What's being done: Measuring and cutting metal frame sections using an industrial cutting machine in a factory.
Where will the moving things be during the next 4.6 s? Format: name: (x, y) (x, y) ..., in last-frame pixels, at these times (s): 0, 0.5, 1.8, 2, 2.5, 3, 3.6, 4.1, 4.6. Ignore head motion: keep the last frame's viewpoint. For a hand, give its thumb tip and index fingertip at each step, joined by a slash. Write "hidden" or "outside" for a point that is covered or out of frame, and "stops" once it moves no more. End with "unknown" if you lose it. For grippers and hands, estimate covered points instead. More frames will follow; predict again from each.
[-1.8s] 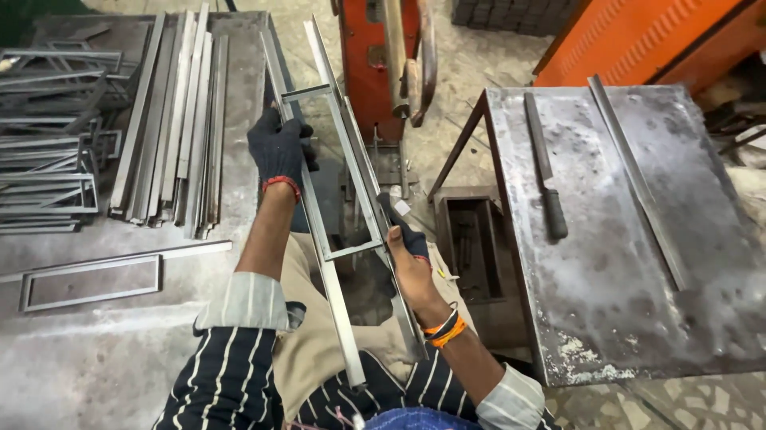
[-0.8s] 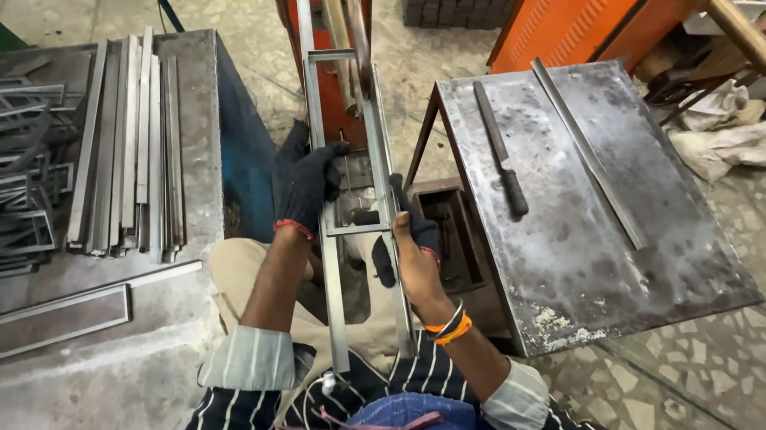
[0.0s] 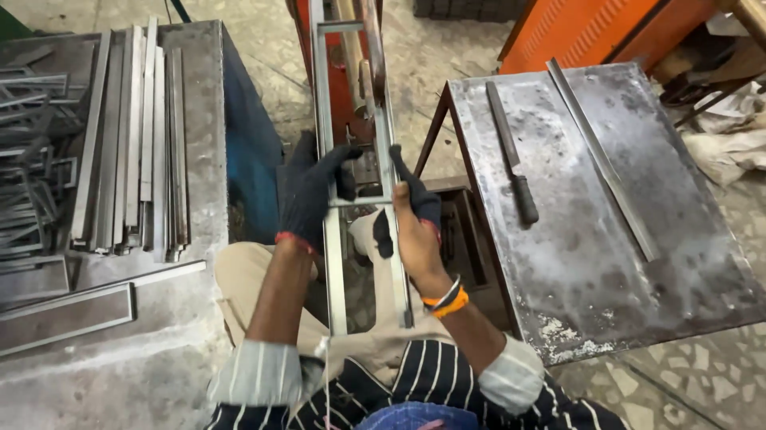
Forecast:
flat metal gauge plate with rod: hidden hidden hidden hidden hidden (271, 186) (228, 274) (278, 233) (331, 222)
metal frame with two long rails: (352, 115) (353, 104) (355, 171) (358, 206) (354, 238) (186, 244) (18, 402) outside outside
left hand: (343, 147)/(344, 140) (340, 139)/(347, 133) (340, 190)/(344, 197) (337, 217)/(339, 223) (329, 240)/(330, 228) (242, 229)/(242, 219) (76, 419)/(77, 423) (190, 271)/(180, 263) (190, 239)/(188, 243)
right hand: (402, 189)/(389, 176) (401, 178)/(379, 196) (405, 236)/(396, 219) (394, 266)/(382, 251) (386, 295)/(373, 287) (290, 236)/(310, 239) (255, 293)/(245, 294) (287, 266)/(280, 257) (330, 239)/(327, 239)

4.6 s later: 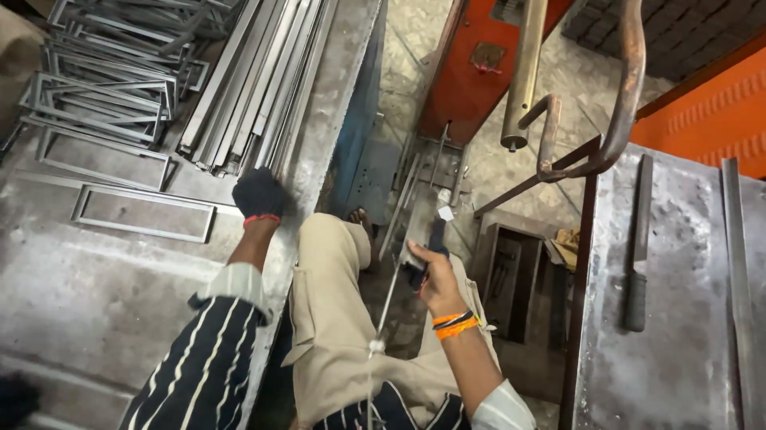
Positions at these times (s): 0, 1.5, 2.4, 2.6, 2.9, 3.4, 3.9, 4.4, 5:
flat metal gauge plate with rod: (420, 227) (433, 148) (405, 195) (384, 190) (367, 199) (356, 236) (368, 233) (383, 216) (411, 206)
rectangular metal frame with rail: hidden hidden (115, 287) (115, 287) (115, 287) (97, 269) (178, 287) (207, 208) (409, 238)
long metal angle strip: hidden (419, 161) (389, 203) (372, 200) (358, 208) (358, 260) (370, 257) (382, 241) (408, 225)
left hand: (273, 180)/(270, 183) (420, 244)/(426, 247) (384, 174)/(393, 172) (356, 164)/(375, 164) (340, 173)/(359, 169) (202, 233)/(164, 231) (204, 252)/(201, 246) (166, 165)/(140, 119) (348, 153)/(346, 122)
right hand: (413, 244)/(409, 241) (431, 191)/(431, 188) (417, 250)/(412, 232) (417, 260)/(404, 254) (406, 261)/(390, 264) (397, 269)/(366, 297) (406, 269)/(376, 276) (415, 269)/(383, 291) (434, 283)/(419, 277)

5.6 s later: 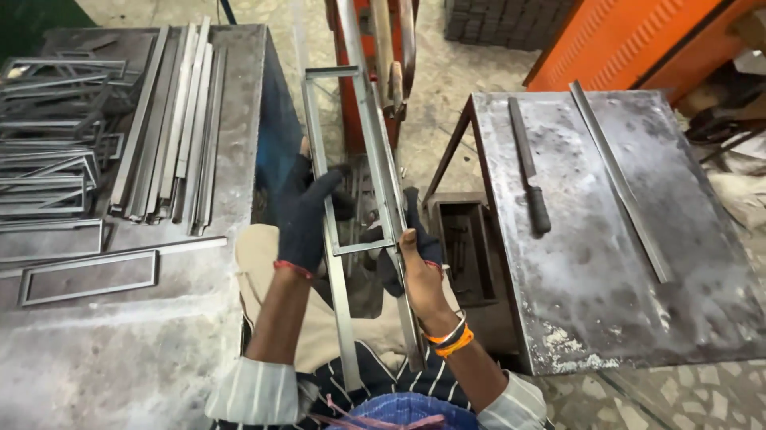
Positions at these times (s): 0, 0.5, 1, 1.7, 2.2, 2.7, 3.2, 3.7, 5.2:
flat metal gauge plate with rod: (389, 167) (418, 150) hidden hidden hidden hidden hidden hidden (275, 210)
rectangular metal frame with rail: (349, 161) (386, 133) (387, 149) (387, 94) (385, 49) (389, 42) (379, 141) (381, 185) (53, 396)
long metal angle strip: (383, 179) (414, 154) (414, 183) (415, 127) (412, 75) (413, 69) (408, 164) (410, 205) (65, 375)
left hand: (334, 175)/(309, 138) (361, 155)/(356, 117) (366, 186)/(352, 138) (377, 149)/(378, 140) (377, 92)/(373, 87) (381, 93)/(379, 94) (368, 181)/(372, 177) (367, 231)/(369, 212) (146, 312)/(121, 316)
right hand: (411, 233)/(393, 252) (424, 210)/(400, 230) (424, 253)/(406, 264) (423, 183)/(410, 177) (421, 122)/(412, 126) (425, 121)/(410, 127) (420, 220)/(411, 206) (414, 274)/(407, 251) (283, 240)/(273, 238)

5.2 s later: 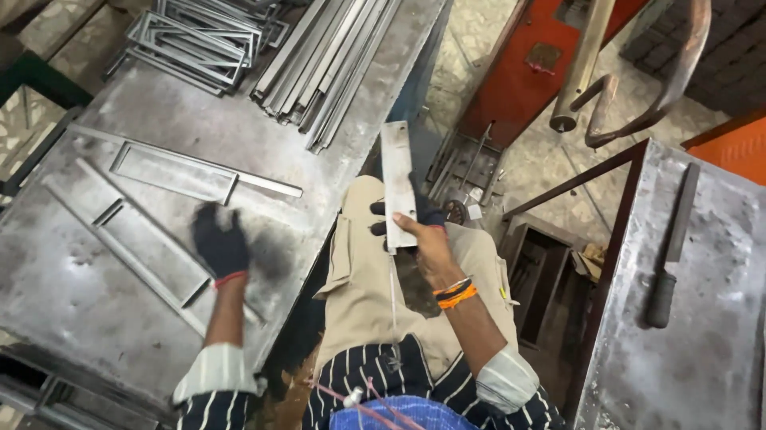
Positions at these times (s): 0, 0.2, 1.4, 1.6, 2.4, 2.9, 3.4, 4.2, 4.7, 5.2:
flat metal gauge plate with rod: (399, 185) (421, 187) (440, 207) (443, 211) (471, 131) (457, 176) (403, 170) (404, 191) (406, 195) (424, 194)
rectangular metal frame with rail: (174, 173) (174, 173) (174, 173) (174, 173) (174, 173) (174, 173) (174, 173) (177, 179) (196, 174) (232, 180)
rectangular metal frame with rail: hidden hidden hidden hidden hidden hidden hidden (192, 199) (192, 199) (251, 204)
long metal angle strip: hidden hidden (374, 133) (377, 134) (461, 107) (441, 181) (393, 183) (399, 211) (404, 216) (420, 215)
left hand: (237, 212)/(216, 205) (313, 186)/(310, 168) (365, 210)/(354, 190) (366, 160)/(378, 173) (442, 231)/(442, 215) (432, 144)/(446, 138) (381, 136)/(398, 144) (280, 184)/(271, 185) (286, 191)/(255, 178) (251, 189)/(254, 185)
right hand: (394, 218)/(382, 210) (417, 220)/(411, 205) (439, 241)/(428, 237) (441, 238)/(436, 226) (462, 167)/(457, 166) (450, 198)/(462, 176) (433, 221)/(425, 211) (435, 226)/(397, 248) (436, 228)/(406, 247) (451, 228)/(417, 246)

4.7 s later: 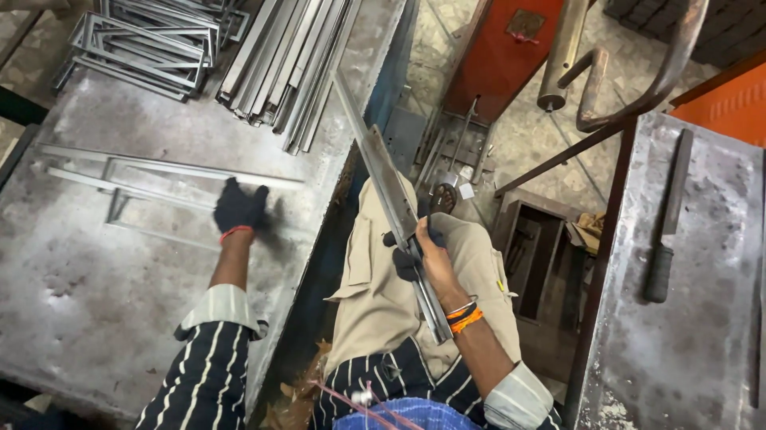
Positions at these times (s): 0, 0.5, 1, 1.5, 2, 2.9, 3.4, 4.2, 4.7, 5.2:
flat metal gauge plate with rod: (390, 186) (409, 184) (418, 181) (425, 181) (422, 168) (516, 164) (580, 188) hidden hidden hidden
rectangular metal frame with rail: (168, 183) (205, 189) stops
rectangular metal frame with rail: (171, 220) (223, 219) (229, 224) (207, 229) (378, 132) (608, 226) (736, 283) (718, 258) (705, 153) (703, 91)
long metal angle strip: (390, 208) (409, 207) (416, 205) (425, 207) (421, 193) (514, 199) (584, 218) (588, 242) (608, 169) (644, 119)
left hand: (267, 189)/(233, 179) (230, 191)/(233, 187) (243, 210)/(233, 189) (216, 200)/(210, 190) (332, 89)/(314, 51) (466, 191)/(454, 146) (517, 215)/(515, 155) (513, 222)/(513, 162) (549, 153)/(552, 155) (581, 96)/(584, 88)
right hand: (425, 218)/(395, 240) (439, 217)/(407, 238) (446, 219)/(409, 240) (455, 219)/(412, 241) (438, 225)/(421, 241) (502, 258)/(471, 276) (548, 289)/(500, 303) (542, 297)/(510, 283) (564, 228)/(543, 229) (604, 164)/(591, 155)

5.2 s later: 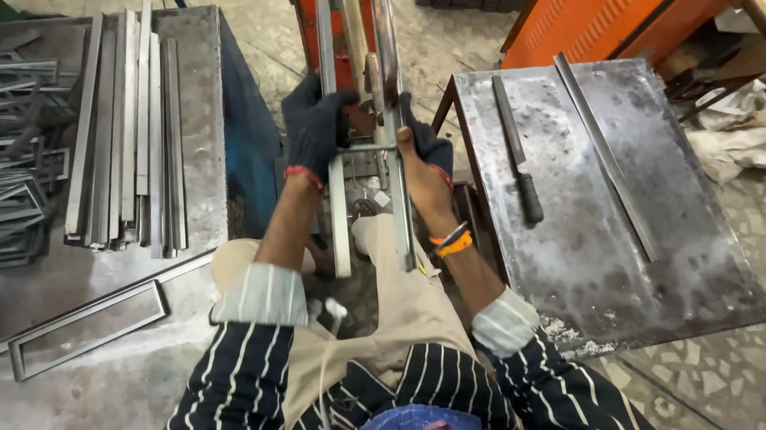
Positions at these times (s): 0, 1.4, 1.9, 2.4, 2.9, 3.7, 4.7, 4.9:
flat metal gauge plate with rod: hidden hidden (271, 208) (200, 357) (216, 234) (350, 215) (276, 146) (278, 162)
rectangular metal frame with rail: (358, 66) (365, 196) (219, 211) (82, 368) outside stops
long metal angle strip: (390, 90) (397, 215) (265, 218) (161, 356) outside stops
long metal angle strip: hidden hidden hidden hidden hidden (212, 209) (253, 138) (271, 176)
left hand: (347, 91)/(348, 84) (342, 225)/(352, 227) (232, 231)/(225, 218) (105, 374)/(95, 388) (126, 347)/(87, 352) (227, 278)/(230, 268) (316, 254)/(317, 249) (273, 242)/(296, 234)
right hand: (400, 132)/(397, 128) (403, 281)/(392, 267) (288, 248)/(308, 247) (238, 365)/(288, 366) (251, 274)/(233, 226) (360, 244)/(360, 241) (294, 184)/(290, 175) (289, 193)/(286, 165)

